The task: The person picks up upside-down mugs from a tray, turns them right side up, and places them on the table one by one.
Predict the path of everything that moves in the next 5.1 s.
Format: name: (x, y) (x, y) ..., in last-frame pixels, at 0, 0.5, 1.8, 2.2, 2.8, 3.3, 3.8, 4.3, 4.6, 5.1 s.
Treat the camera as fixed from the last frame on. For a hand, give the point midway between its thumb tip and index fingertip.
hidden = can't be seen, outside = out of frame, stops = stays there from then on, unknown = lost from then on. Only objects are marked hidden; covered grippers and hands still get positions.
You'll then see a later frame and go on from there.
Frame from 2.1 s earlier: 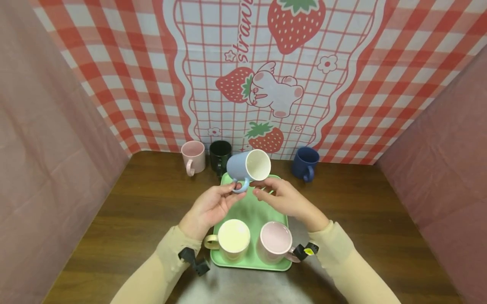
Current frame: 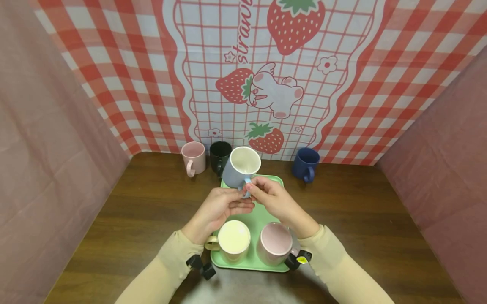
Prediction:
light blue mug with white interior: (241, 167) (244, 169) (267, 166) (272, 167) (283, 168) (286, 168) (283, 163) (281, 162) stops
left hand: (253, 193) (255, 195) (243, 190) (238, 190) (237, 193) (234, 195) stops
right hand: (250, 189) (254, 188) (276, 184) (282, 183) (290, 183) (291, 181) (288, 175) (287, 173) stops

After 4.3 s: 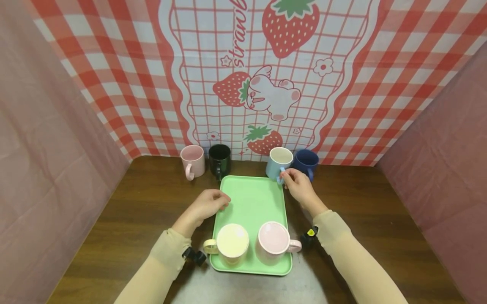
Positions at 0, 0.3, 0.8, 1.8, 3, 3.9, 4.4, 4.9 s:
right hand: (285, 175) (284, 172) (282, 173) (284, 173) (281, 174) (288, 182) (293, 210) (295, 236)

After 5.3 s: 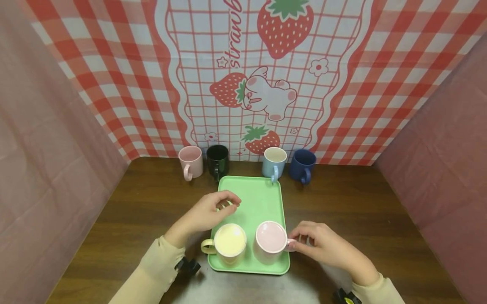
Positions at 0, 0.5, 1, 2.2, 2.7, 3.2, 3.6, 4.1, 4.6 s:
pale pink mug: (270, 241) (270, 240) (271, 222) (254, 161) (258, 157) (254, 163) stops
left hand: (243, 205) (248, 213) (249, 212) (251, 191) (250, 180) (252, 182) (251, 183) (253, 186) (256, 187)
right hand: (293, 244) (293, 242) (296, 227) (274, 180) (272, 178) (266, 182) (264, 183) (257, 190) (255, 192)

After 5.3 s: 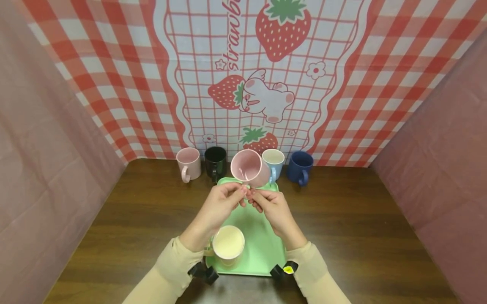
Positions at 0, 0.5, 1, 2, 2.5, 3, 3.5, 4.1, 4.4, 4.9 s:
pale pink mug: (250, 169) (252, 168) (249, 166) (244, 156) (244, 159) stops
left hand: (253, 190) (254, 191) (251, 185) (246, 170) (245, 171) (247, 170) (248, 170) (251, 173) (248, 173) (238, 170)
right hand: (253, 193) (256, 193) (254, 196) (282, 205) (282, 209) stops

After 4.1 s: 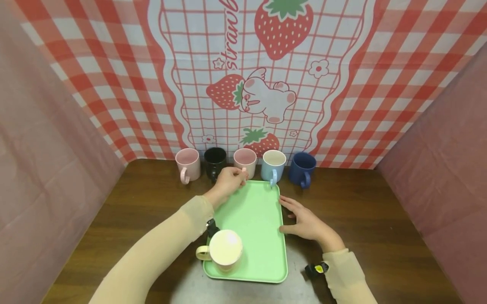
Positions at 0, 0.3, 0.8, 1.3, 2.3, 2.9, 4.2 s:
left hand: (252, 175) (248, 175) (238, 172) (227, 183) (220, 237) (221, 246) (216, 237)

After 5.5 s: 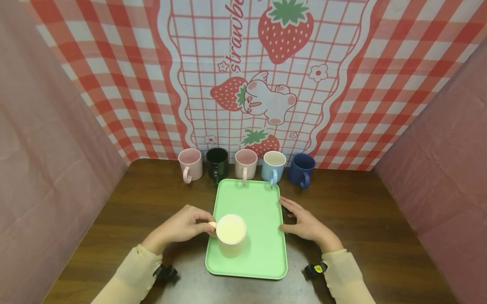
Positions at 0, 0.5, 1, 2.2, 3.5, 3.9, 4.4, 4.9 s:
pale yellow mug: (231, 235) (236, 232) (239, 230) (242, 228) (240, 201) (233, 190) stops
left hand: (221, 230) (225, 228) (228, 228) (231, 224) (230, 212) (224, 205) (225, 203) (228, 202)
right hand: (283, 212) (283, 211) (283, 211) (283, 211) (283, 212) (283, 212) (281, 212) (254, 210)

